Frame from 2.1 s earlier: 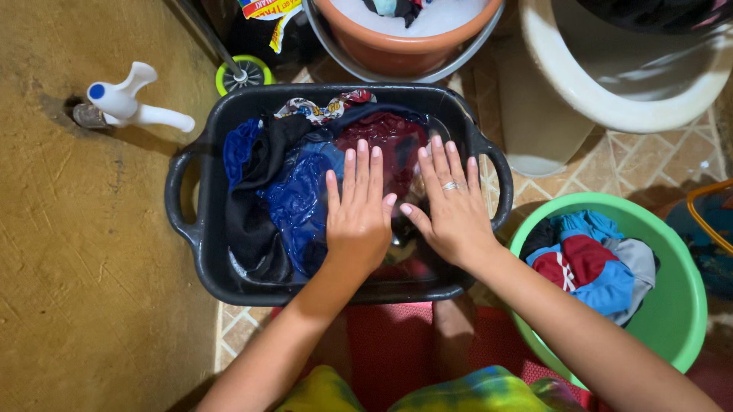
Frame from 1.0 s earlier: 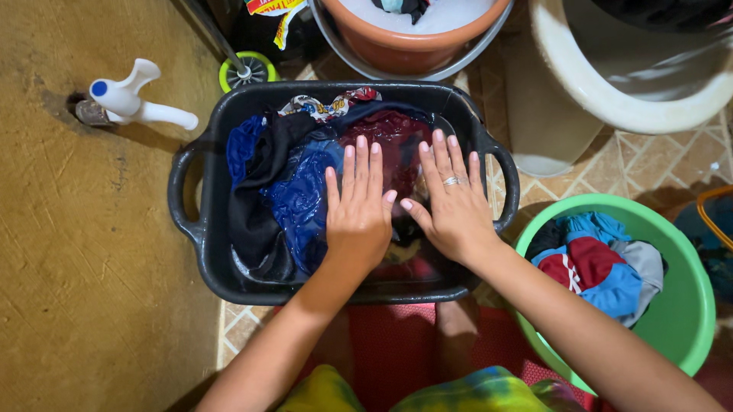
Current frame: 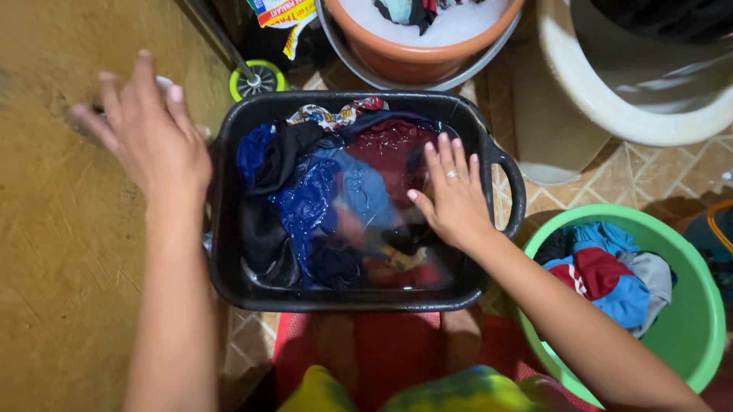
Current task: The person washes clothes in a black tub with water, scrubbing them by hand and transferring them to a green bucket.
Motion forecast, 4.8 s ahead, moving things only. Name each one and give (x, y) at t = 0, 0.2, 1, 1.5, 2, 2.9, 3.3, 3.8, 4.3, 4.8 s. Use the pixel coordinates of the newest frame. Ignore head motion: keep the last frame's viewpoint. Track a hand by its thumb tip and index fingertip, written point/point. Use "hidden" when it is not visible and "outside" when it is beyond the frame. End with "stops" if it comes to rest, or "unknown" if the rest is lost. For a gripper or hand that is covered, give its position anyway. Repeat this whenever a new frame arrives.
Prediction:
maroon garment: (389, 154) (389, 154) (385, 175) (380, 161) (377, 177) (383, 194) (395, 174) (394, 192) (463, 19) (424, 10)
small black and pale pink garment: hidden hidden hidden hidden hidden hidden hidden hidden (427, 230) (390, 214)
left hand: (180, 88)/(133, 50) (160, 73)/(153, 77) (361, 199)/(367, 183) (376, 200)/(372, 190) (349, 135)/(350, 146) (363, 165)/(374, 171) (379, 149)/(372, 143) (386, 152)/(408, 159) (410, 254)/(409, 235) (386, 219)/(360, 188)
right hand: (412, 194)/(432, 145) (411, 206)/(420, 163) (377, 219)/(381, 216) (391, 178)/(384, 159) (390, 162)/(379, 168) (381, 216)/(381, 177) (400, 204)/(395, 162) (380, 187)/(389, 179) (468, 68)/(472, 56) (406, 226)/(400, 219)

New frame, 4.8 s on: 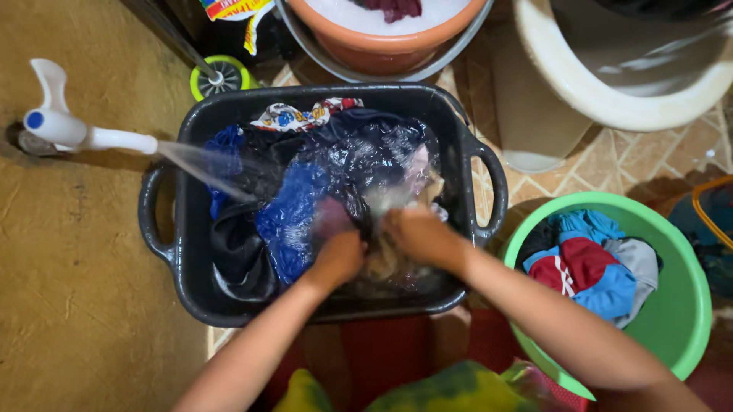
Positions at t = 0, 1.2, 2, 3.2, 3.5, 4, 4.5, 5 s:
small black and pale pink garment: (372, 223) (390, 204) (364, 223) hidden hidden hidden hidden hidden
beige polka-dot garment: hidden (393, 176) (393, 176) (396, 209) (352, 208) (389, 209) (381, 215) (439, 258)
left hand: (369, 228)/(340, 198) (400, 220)/(392, 182) (345, 193)/(375, 206) (384, 253)/(375, 234) (366, 206)/(382, 207) (370, 252)/(361, 234) (320, 164)/(348, 167) (393, 210)/(391, 200)
right hand: (390, 235)/(384, 228) (402, 218)/(396, 212) (365, 245)/(360, 205) (398, 237)/(396, 230) (357, 236)/(377, 240) (399, 254)/(387, 221) (392, 222)/(390, 192) (419, 204)/(397, 200)

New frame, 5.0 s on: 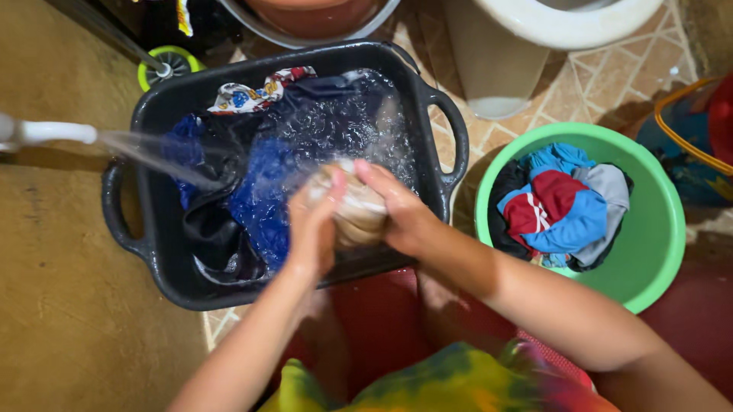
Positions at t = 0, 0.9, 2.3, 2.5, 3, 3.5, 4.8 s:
beige polka-dot garment: (353, 204) (541, 193) stops
small multicolored garment: hidden (363, 205) (315, 181) (331, 190) (360, 177) (591, 254) (597, 274)
left hand: (341, 179)/(342, 171) (356, 203)/(358, 198) (268, 158)/(286, 164) (316, 154)/(332, 151) (368, 162)/(358, 173) (384, 249)/(376, 224) (308, 191)/(307, 173)
right hand: (363, 167)/(347, 169) (434, 199)/(437, 137) (344, 195)/(337, 160) (337, 231)/(325, 189) (360, 211)/(361, 185) (525, 198)/(578, 128) (370, 227)/(376, 211)

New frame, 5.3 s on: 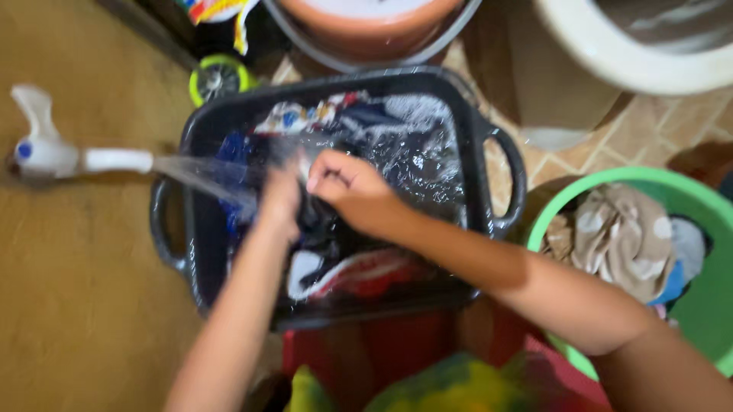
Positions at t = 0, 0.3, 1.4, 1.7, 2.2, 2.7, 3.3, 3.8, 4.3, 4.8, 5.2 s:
small dark gray garment: (317, 212) (371, 206) (342, 177) hidden hidden hidden hidden hidden hidden hidden hidden
navy garment: (372, 118) (372, 118) (372, 118) (372, 118) (372, 118) (420, 142) (392, 201) (358, 185) (399, 219) (403, 260) (644, 263)
black shorts with red-white waistband: (349, 275) (349, 275) (349, 275) (349, 275) (349, 275) (349, 275) (349, 275) (349, 275) (349, 275) (349, 275) (323, 264)
left hand: (296, 151)/(299, 153) (351, 201)/(352, 198) (319, 132)/(334, 146) (143, 102)/outside (165, 111)/(84, 94) (337, 176)/(322, 174) (375, 229)/(372, 214) (301, 152)/(334, 152) (396, 174)/(395, 176) (401, 218)/(412, 216) (381, 238)/(359, 214)
right hand: (315, 180)/(317, 182) (376, 226)/(369, 206) (333, 176)/(348, 164) outside (411, 236)/(419, 226) (476, 113)/(478, 94) (401, 223)/(394, 192) (385, 181)/(388, 146) (394, 223)/(407, 174) (388, 268)/(389, 246) (621, 244)/(662, 210)

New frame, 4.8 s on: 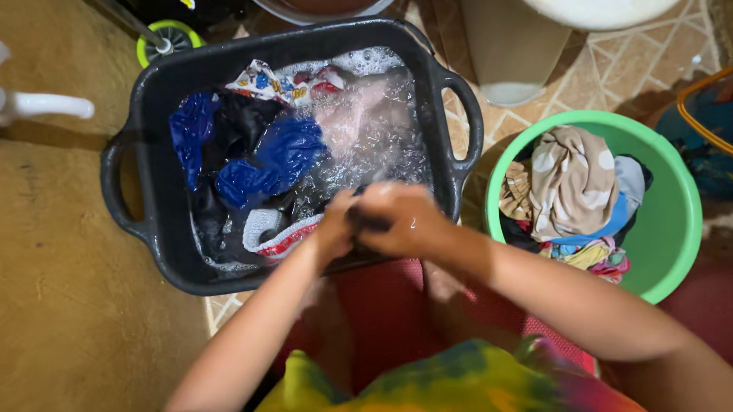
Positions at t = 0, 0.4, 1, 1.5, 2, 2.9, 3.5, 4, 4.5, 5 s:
navy garment: (366, 217) (597, 211) (647, 252) (647, 252) (647, 252) (647, 252) (647, 252) (647, 252) (647, 252) hidden
black shorts with red-white waistband: (282, 233) (294, 230) (311, 195) (345, 170) (322, 171) (325, 162) (339, 141) (349, 162) (384, 215) (586, 215)
royal blue garment: (273, 162) (273, 162) (273, 162) (273, 162) (273, 162) (273, 162) (273, 162) (273, 162) (273, 162) (310, 169)
left hand: (372, 190)/(384, 189) (356, 216)/(334, 195) (307, 194)/(292, 174) (328, 227)/(309, 198) (263, 126)/(243, 78) (325, 154)/(315, 146) (247, 125)/(304, 109) (264, 139)/(325, 122) (357, 155)/(388, 178) (336, 192)/(303, 160)
right hand: (358, 233)/(357, 212) (579, 198)/(614, 164) (401, 198)/(385, 133) (393, 236)/(390, 196) (431, 125)/(463, 139) (370, 216)/(372, 156) (402, 142)/(383, 124) (412, 111)/(399, 108) (381, 233)/(378, 199) (598, 185)/(623, 149)

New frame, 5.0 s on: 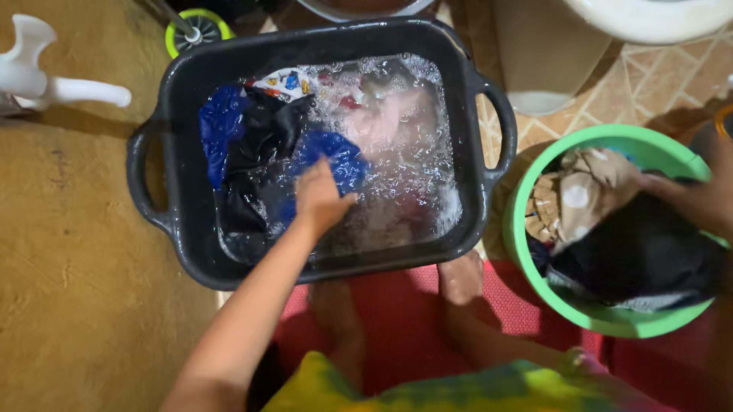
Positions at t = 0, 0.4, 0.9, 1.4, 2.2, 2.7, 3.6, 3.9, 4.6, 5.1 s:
royal blue garment: (329, 164) (381, 175) (365, 180) (351, 157) (345, 113) (369, 161) (604, 204) (617, 191) stops
light pink garment: (384, 121) (384, 121) (384, 121) (384, 121) (384, 121) (384, 121) (368, 141) (383, 144) (353, 166) (347, 157)
left hand: (353, 188)/(321, 154) (389, 188)/(389, 173) (332, 190)/(321, 191) (318, 130)/(335, 144) (287, 107)/(315, 97) (326, 137)/(338, 147) (376, 199)/(359, 162) (367, 179)/(365, 163) (342, 198)/(340, 187) (274, 121)/(302, 120)
right hand: (628, 196)/(656, 160) (382, 235)/(374, 200) (378, 219)/(377, 165) (351, 231)/(389, 154) (423, 163)/(415, 133) (374, 187)/(386, 159) (697, 154)/(724, 127) (378, 213)/(387, 145) (383, 212)/(375, 166) (359, 212)/(361, 154)

